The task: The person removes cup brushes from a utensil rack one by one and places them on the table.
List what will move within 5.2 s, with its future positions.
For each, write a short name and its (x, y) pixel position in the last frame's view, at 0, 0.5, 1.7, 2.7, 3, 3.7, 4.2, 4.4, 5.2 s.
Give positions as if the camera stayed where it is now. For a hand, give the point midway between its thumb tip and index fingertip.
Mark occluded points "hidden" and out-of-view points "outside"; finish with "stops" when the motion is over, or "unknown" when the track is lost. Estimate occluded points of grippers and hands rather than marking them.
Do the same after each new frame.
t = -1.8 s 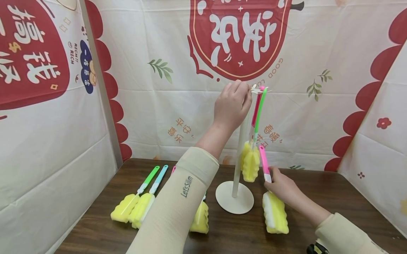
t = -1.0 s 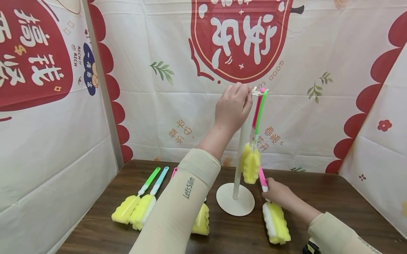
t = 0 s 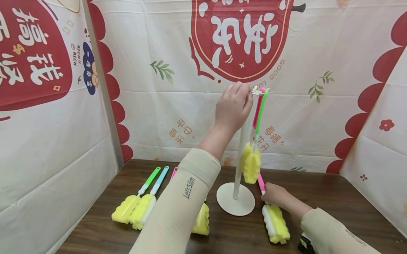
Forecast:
green-handled sponge cup brush: (256, 140) (256, 140) (256, 140) (256, 140) (256, 140) (256, 140) (255, 139) (253, 139) (243, 142)
left hand: (258, 94) (258, 94) (257, 94) (265, 99) (266, 99) (269, 93) (266, 91) (264, 91) (250, 92)
right hand: (272, 197) (272, 197) (272, 193) (272, 185) (273, 178) (274, 162) (273, 154) (271, 152) (256, 152)

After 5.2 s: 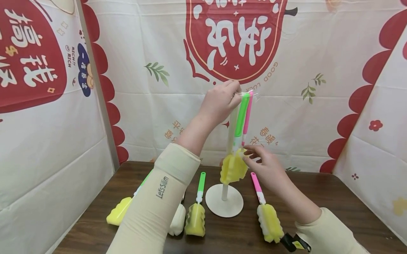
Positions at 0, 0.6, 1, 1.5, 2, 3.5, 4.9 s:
green-handled sponge cup brush: (237, 143) (234, 142) (234, 142) (232, 142) (233, 142) (241, 143) (260, 155)
right hand: (250, 152) (241, 157) (237, 158) (233, 159) (234, 160) (242, 163) (264, 173)

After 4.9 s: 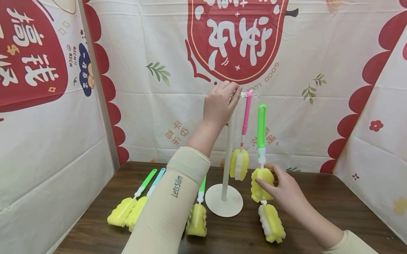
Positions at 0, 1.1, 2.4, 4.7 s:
green-handled sponge cup brush: (261, 155) (274, 163) (284, 183) hidden
right hand: (265, 173) (280, 181) (291, 194) unknown

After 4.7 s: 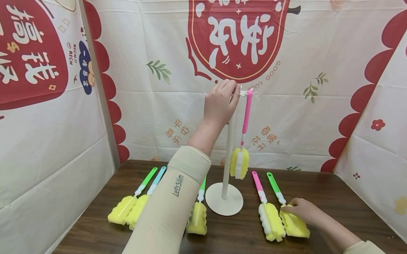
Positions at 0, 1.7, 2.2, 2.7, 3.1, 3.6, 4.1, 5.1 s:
left hand: (245, 89) (246, 90) (246, 88) (253, 84) (253, 90) (252, 93) stops

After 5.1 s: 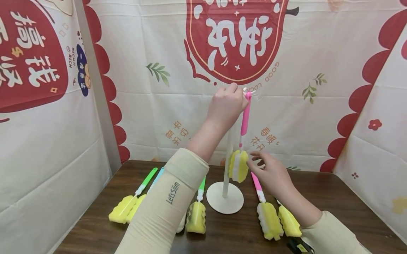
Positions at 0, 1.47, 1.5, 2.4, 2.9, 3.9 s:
pink-handled sponge cup brush: (242, 138) (243, 142) (243, 142) (245, 142) (249, 140) (276, 150)
right hand: (255, 159) (248, 146) (248, 146) (250, 148) (253, 146) (280, 155)

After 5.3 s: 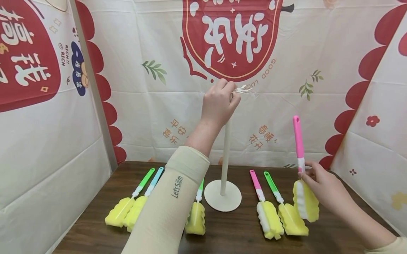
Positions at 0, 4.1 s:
pink-handled sponge cup brush: (301, 167) (300, 197)
right hand: (305, 171) (304, 196)

